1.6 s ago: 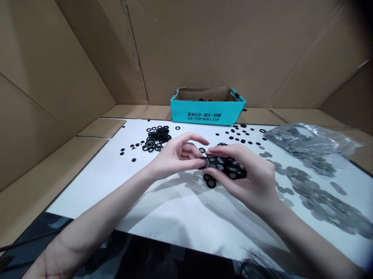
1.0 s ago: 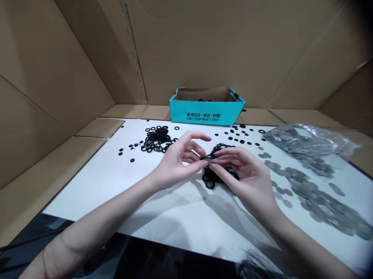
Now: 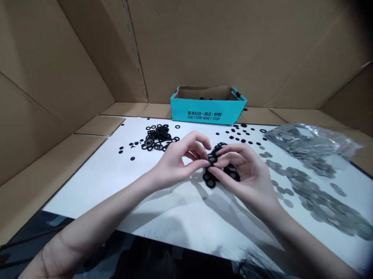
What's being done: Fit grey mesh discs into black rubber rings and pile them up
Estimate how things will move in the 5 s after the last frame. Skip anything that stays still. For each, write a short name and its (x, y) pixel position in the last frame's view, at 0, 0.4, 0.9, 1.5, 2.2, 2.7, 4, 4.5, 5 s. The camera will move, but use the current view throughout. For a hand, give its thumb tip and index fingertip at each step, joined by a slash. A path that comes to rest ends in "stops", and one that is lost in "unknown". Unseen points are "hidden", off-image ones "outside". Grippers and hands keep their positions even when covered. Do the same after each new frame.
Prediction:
black rubber ring: (210, 164) (211, 167) (210, 172) (208, 173) (208, 165) (211, 167) (210, 165) (208, 167) (211, 166)
grey mesh disc: (210, 165) (211, 167) (210, 171) (208, 172) (208, 164) stops
left hand: (212, 164)/(207, 153) (216, 165)/(205, 155) (215, 172)/(204, 161) (211, 175)/(203, 168) (204, 169)/(207, 161) (207, 170)/(208, 164) (208, 170)/(209, 163) (201, 173)/(211, 166) (207, 168)/(213, 160)
right hand: (211, 166)/(220, 156) (208, 169)/(220, 157) (208, 173)/(225, 165) (210, 174)/(224, 167) (211, 167)/(221, 158) (214, 168)/(231, 162) (210, 166)/(221, 161) (210, 168)/(225, 162) (213, 166)/(223, 162)

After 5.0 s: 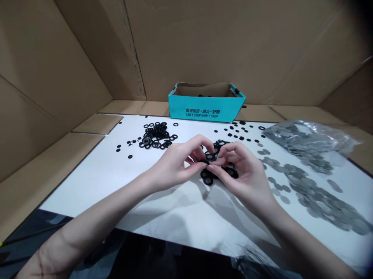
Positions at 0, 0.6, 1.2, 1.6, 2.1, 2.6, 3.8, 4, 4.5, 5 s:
left hand: (204, 165)/(210, 157) (207, 169)/(207, 152) (205, 164)/(204, 148) (205, 165)/(207, 154) (205, 164)/(202, 149) (208, 163)/(204, 148) (216, 165)/(215, 151) (205, 166)/(215, 155) (209, 167)/(214, 155) (201, 166)/(214, 158)
right hand: (210, 163)/(220, 159) (211, 162)/(223, 160) (213, 161)/(232, 159) (214, 162)/(232, 160) (213, 162)/(233, 163) (213, 161)/(236, 161) (212, 159)/(229, 151) (210, 166)/(225, 156) (210, 163)/(228, 152) (210, 169)/(222, 160)

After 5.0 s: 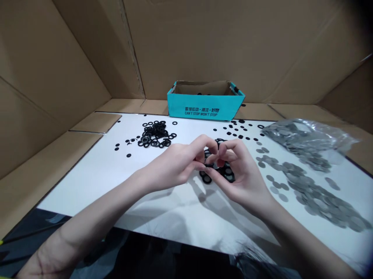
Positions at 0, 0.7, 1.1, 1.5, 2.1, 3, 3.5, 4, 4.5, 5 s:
black rubber ring: (208, 166) (208, 163) (209, 163) (210, 161) (211, 164) (210, 162) (214, 162) (210, 159) stops
left hand: (199, 164)/(212, 157) (201, 165)/(211, 159) (200, 163)/(209, 157) (212, 167)/(211, 153) (206, 166)/(215, 156) (210, 164)/(204, 144) (219, 160)/(207, 142) (208, 163)/(205, 143) (205, 162)/(216, 154) (204, 163)/(216, 155)
right hand: (208, 167)/(220, 159) (210, 165)/(231, 156) (211, 165)/(229, 158) (207, 163)/(227, 152) (210, 162)/(233, 153) (210, 168)/(225, 154) (213, 165)/(231, 152) (212, 163)/(227, 152) (217, 161)/(226, 157) (217, 162)/(230, 161)

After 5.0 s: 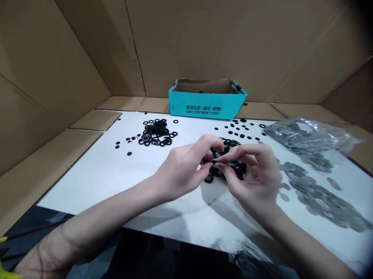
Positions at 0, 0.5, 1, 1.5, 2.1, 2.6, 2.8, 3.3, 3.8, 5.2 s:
left hand: (207, 162)/(219, 154) (222, 170)/(223, 140) (223, 171)/(220, 137) (221, 172)/(231, 146) (218, 170)/(228, 144) (214, 166)/(224, 144) (218, 168)/(226, 147) (168, 126)/(170, 116) (156, 132)/(157, 129) (204, 150)/(201, 126)
right hand: (219, 162)/(234, 161) (219, 158)/(226, 150) (219, 158)/(222, 151) (213, 162)/(218, 150) (217, 159)/(216, 151) (217, 159)/(221, 152) (216, 159)/(222, 149) (240, 145)/(239, 146) (285, 165)/(283, 163) (207, 143)/(218, 136)

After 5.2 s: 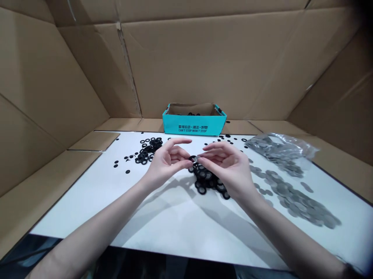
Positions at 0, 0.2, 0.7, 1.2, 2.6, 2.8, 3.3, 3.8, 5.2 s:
black rubber ring: (193, 159) (197, 162) (199, 167) (198, 170) (197, 174) (196, 174) (197, 175) (195, 176) (195, 177)
grey mesh disc: (199, 157) (199, 161) (199, 167) (199, 170) (197, 174) (196, 174) (197, 175) (195, 176) (195, 177)
left hand: (195, 164)/(191, 144) (197, 166)/(195, 148) (196, 167)/(203, 158) (197, 168)/(198, 159) (193, 172)/(198, 168) (193, 174)/(199, 167) (195, 173)/(195, 169) (193, 178)/(198, 170) (192, 179)/(198, 171)
right hand: (197, 158)/(205, 152) (198, 161)/(206, 156) (198, 171)/(203, 163) (199, 173)/(206, 164) (200, 176)/(207, 166) (199, 176)/(206, 165) (198, 174)/(209, 165) (197, 175)/(203, 167) (198, 175)/(208, 170)

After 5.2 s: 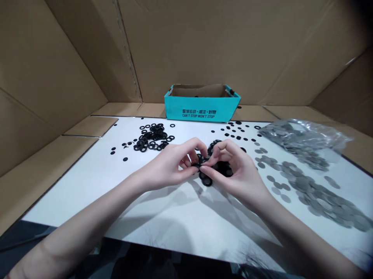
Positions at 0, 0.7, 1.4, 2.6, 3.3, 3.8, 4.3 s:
black rubber ring: (199, 167) (203, 163) (204, 161) (219, 150) hidden hidden hidden
grey mesh disc: (199, 167) (203, 163) (204, 161) (219, 150) hidden hidden hidden
left hand: (195, 170)/(203, 161) (200, 169)/(207, 157) (212, 172)/(217, 148) (183, 137)/(187, 120) (148, 137)/(150, 133) (145, 132)/(149, 133) (144, 128)/(149, 129)
right hand: (204, 165)/(216, 159) (204, 165)/(219, 159) (206, 163)/(211, 155) (217, 152)/(223, 146) (283, 142)/(283, 145) (288, 172)/(289, 170) (304, 168)/(301, 163)

